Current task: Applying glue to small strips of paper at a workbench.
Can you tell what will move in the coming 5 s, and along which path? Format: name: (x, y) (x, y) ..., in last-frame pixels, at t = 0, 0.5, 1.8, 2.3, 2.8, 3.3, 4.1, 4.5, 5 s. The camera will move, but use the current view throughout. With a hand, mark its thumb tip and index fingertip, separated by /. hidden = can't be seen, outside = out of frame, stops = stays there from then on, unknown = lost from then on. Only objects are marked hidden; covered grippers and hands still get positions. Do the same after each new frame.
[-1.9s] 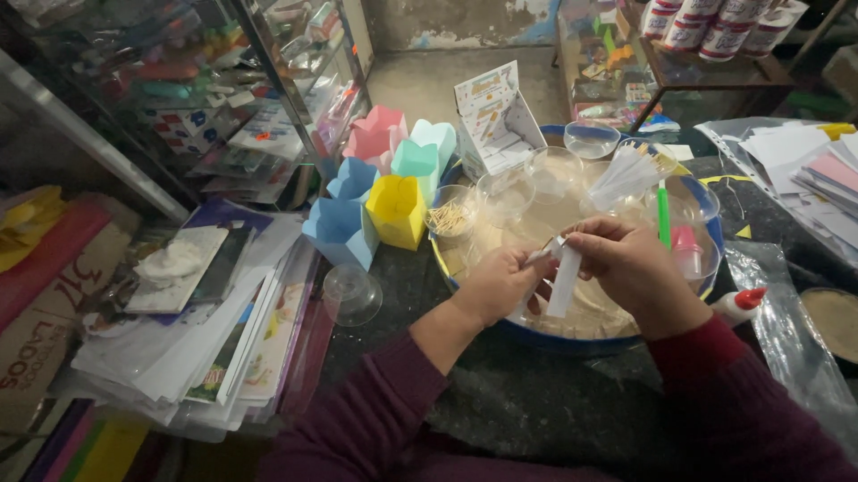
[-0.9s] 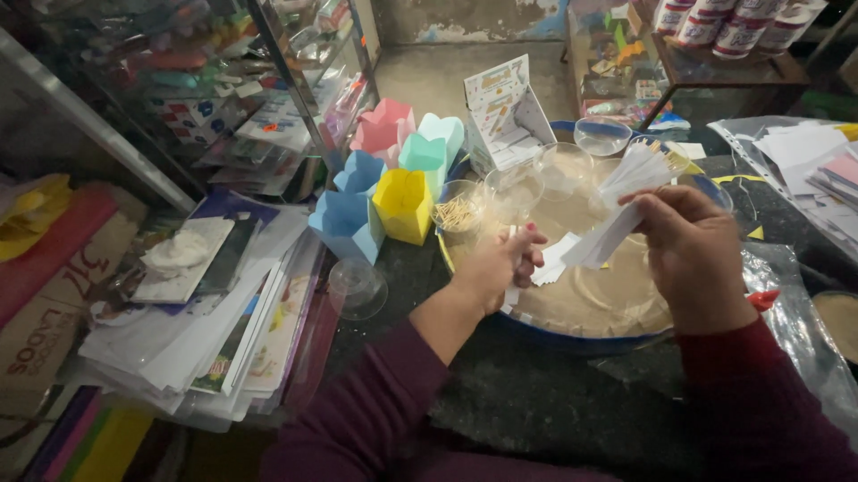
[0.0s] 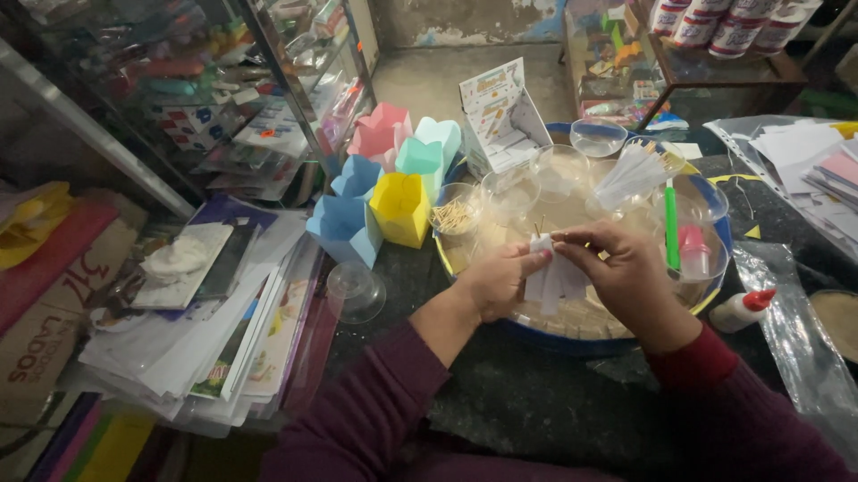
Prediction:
bundle of white paper strips with toothpicks: (551, 272) (552, 276) (541, 266) (538, 256) (541, 262) (542, 251) (544, 255) (553, 258) (558, 253)
left hand: (552, 254)/(559, 250) (557, 256)/(552, 264) (560, 255)/(568, 254) (565, 263)/(555, 272) (574, 285)/(558, 272) (570, 262)/(553, 286) (561, 260)/(552, 278) (565, 267)/(564, 274) (565, 266)/(565, 261)
right hand: (553, 250)/(557, 241) (560, 252)/(566, 225) (570, 231)/(567, 218) (554, 253)/(564, 217) (554, 250)/(554, 236) (566, 238)/(560, 234) (573, 240)/(552, 225) (569, 240)/(561, 226) (578, 236)/(579, 242)

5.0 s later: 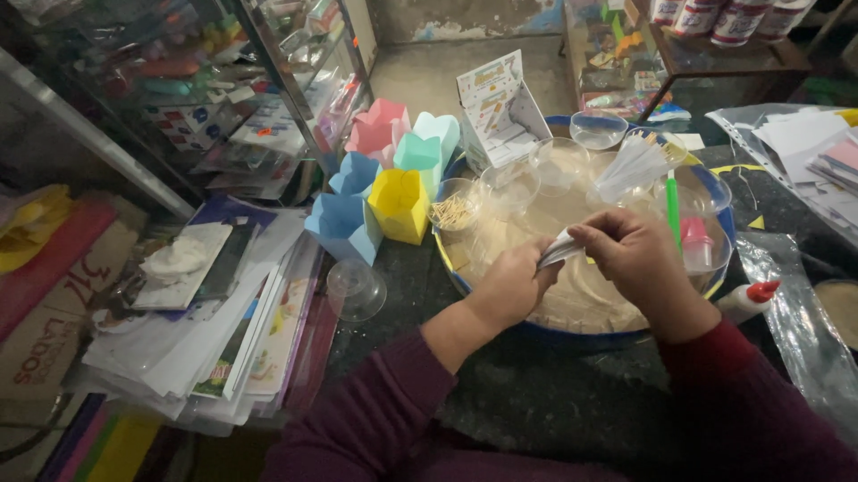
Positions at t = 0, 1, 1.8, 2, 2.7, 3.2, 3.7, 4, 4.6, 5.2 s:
bundle of white paper strips with toothpicks: (556, 250) (560, 242) (561, 240) (566, 238) (658, 183) (576, 239) (572, 228) (577, 236) (625, 168) (620, 171)
left hand: (563, 263)/(563, 258) (550, 258)/(541, 264) (553, 259)/(550, 258) (554, 257)/(546, 263) (547, 256)/(555, 263) (563, 269)/(565, 265) (559, 259)/(562, 269) (560, 260)/(559, 271) (565, 267)/(569, 264) (564, 265)/(567, 263)
right hand: (575, 232)/(577, 239) (578, 229)/(582, 234) (582, 231)/(582, 225) (591, 225)/(592, 222) (720, 163)/(719, 164) (604, 219)/(600, 226) (573, 257)/(578, 243) (570, 237)/(591, 248) (629, 155)/(649, 163) (648, 152)/(661, 161)

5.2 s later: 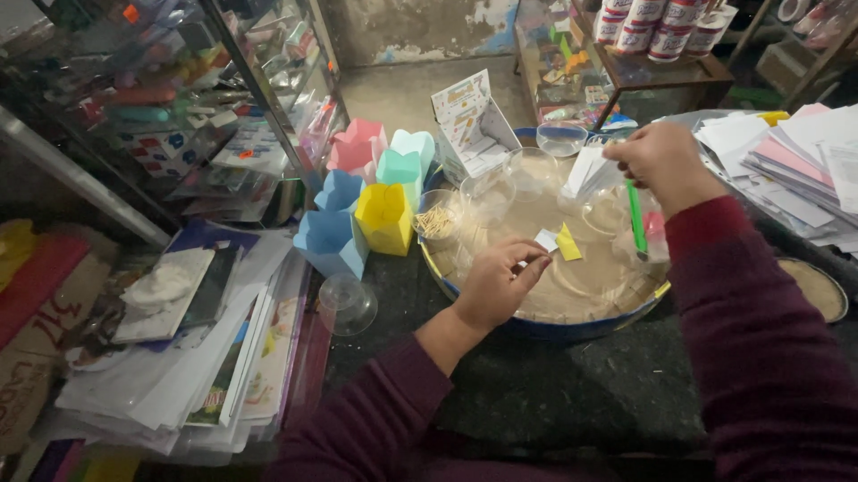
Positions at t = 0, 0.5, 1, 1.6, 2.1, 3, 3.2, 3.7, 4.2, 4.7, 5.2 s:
stack of white paper strips: (544, 241) (544, 241) (537, 256) (533, 259) (538, 252) (538, 256) (538, 253) (539, 258) (507, 227) (503, 237) (513, 229)
left hand: (546, 258)/(549, 257) (527, 249)/(525, 243) (536, 286)/(518, 262) (527, 285)/(517, 266) (528, 276)/(512, 267) (523, 269)/(511, 271) (523, 271)/(515, 269) (532, 281)/(520, 266) (510, 239)/(509, 237) (507, 240)/(518, 235) (522, 250)/(527, 250)
right hand: (610, 152)/(622, 160) (646, 195)/(646, 187) (554, 240)/(550, 230) (550, 247)/(545, 232) (554, 235)/(549, 230) (548, 245)/(550, 236) (557, 235)/(551, 230) (556, 245)/(548, 236) (542, 257)/(541, 229) (532, 278)/(535, 236) (542, 264)/(537, 254)

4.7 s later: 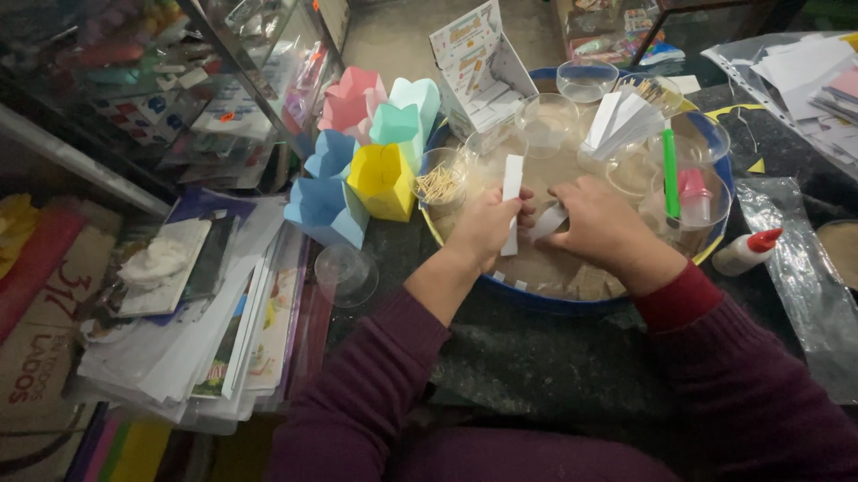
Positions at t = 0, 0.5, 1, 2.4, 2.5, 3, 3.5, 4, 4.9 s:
stack of white paper strips: (511, 201) (524, 190) (511, 199) (516, 205) (520, 205) (530, 209) (537, 217) (535, 204) (512, 189)
left hand: (519, 200)/(531, 194) (535, 211)/(541, 210) (519, 185)/(530, 190) (532, 193)/(538, 197) (539, 199)/(544, 201) (548, 212)/(549, 209) (544, 207)/(551, 200) (554, 206)/(552, 206) (517, 192)/(527, 192)
right hand: (545, 242)/(550, 195) (556, 226)/(552, 215) (553, 208)/(554, 210) (512, 278)/(528, 157) (519, 271)/(527, 157) (531, 262)/(528, 159) (532, 258)/(528, 166) (544, 200)/(553, 179) (572, 216)/(572, 200)

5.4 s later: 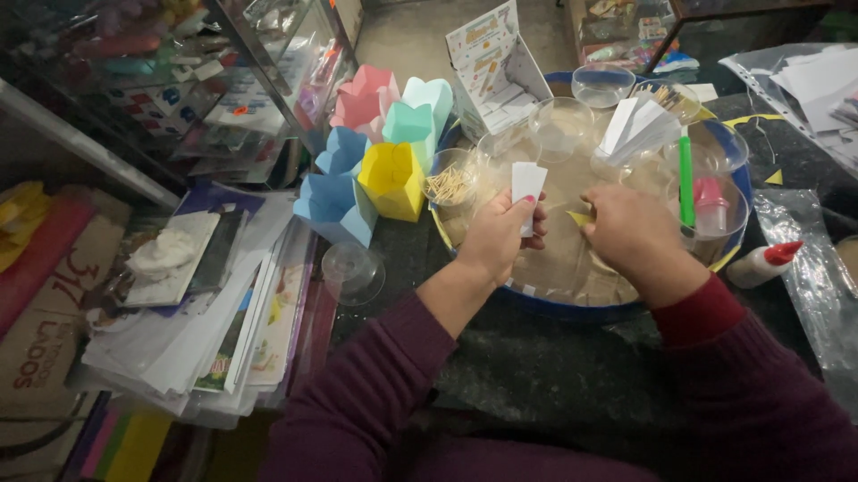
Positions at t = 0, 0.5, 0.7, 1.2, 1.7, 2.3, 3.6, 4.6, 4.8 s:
stack of white paper strips: (527, 193) (534, 197) (535, 197) (536, 199) (538, 201) (510, 177) (534, 206) (531, 191) (529, 187)
yellow paper scrap: (579, 218) (579, 219) (577, 218) hidden hidden hidden hidden hidden (624, 260)
white paper strip: hidden hidden hidden hidden (561, 197) (552, 214) (542, 241) stops
left hand: (532, 197)/(541, 194) (542, 202)/(546, 202) (543, 203)/(546, 202) (546, 204)/(543, 201) (556, 213)/(551, 207) (518, 186)/(515, 192) (544, 220)/(539, 219) (526, 197)/(530, 201) (525, 197)/(528, 198)
right hand: (585, 224)/(590, 211) (590, 225)/(590, 216) (589, 225)/(589, 217) (606, 235)/(607, 229) (580, 213)/(579, 189) (580, 201)/(577, 206) (561, 214)/(561, 212) (573, 195)/(573, 193) (572, 195)/(579, 189)

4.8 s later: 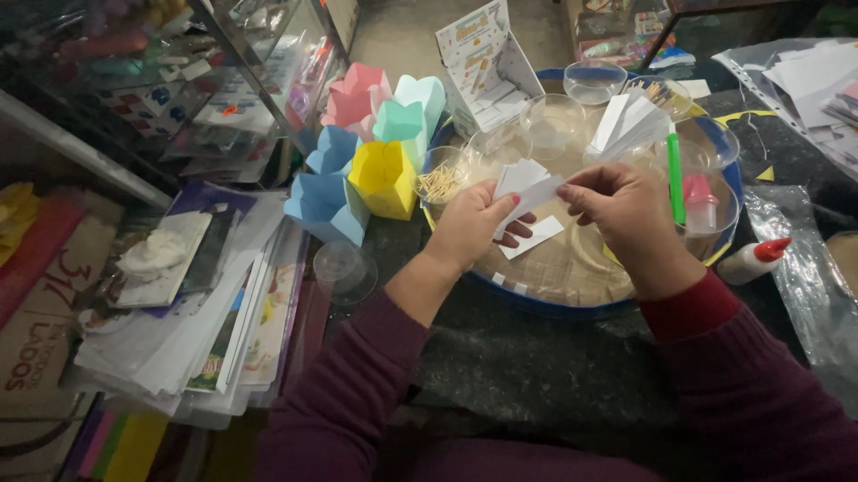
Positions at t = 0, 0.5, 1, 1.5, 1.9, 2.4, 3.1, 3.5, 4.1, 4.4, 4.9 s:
stack of white paper strips: (519, 183) (518, 183) (508, 176) (479, 162) (470, 159) (477, 161) (460, 160) (467, 168) (492, 180) stops
white paper strip with printed text: (538, 194) (537, 196) (537, 195) (528, 213) (527, 205) (530, 206) (534, 196) (527, 212) (509, 221) stops
white paper strip: hidden hidden (534, 176) (507, 164) (499, 162) (510, 166) (487, 162) (498, 170) (523, 191) (539, 205) (547, 220)
left hand: (514, 194)/(518, 195) (514, 192)/(518, 190) (506, 187)/(508, 180) (485, 174)/(482, 170) (479, 175)/(476, 164) (489, 181)/(490, 165) (476, 181)/(473, 157) (489, 187)/(481, 176) (512, 205)/(507, 183) (512, 206)/(511, 186) (500, 196)/(502, 194)
right hand: (561, 191)/(568, 185) (548, 196)/(561, 195) (559, 192)/(567, 192) (558, 211)/(562, 219) (559, 203)/(562, 203) (572, 204)/(572, 211) (577, 191)/(569, 204) (563, 202)/(560, 215) (541, 203)/(540, 192) (563, 226)/(563, 223) (579, 245)/(580, 247)

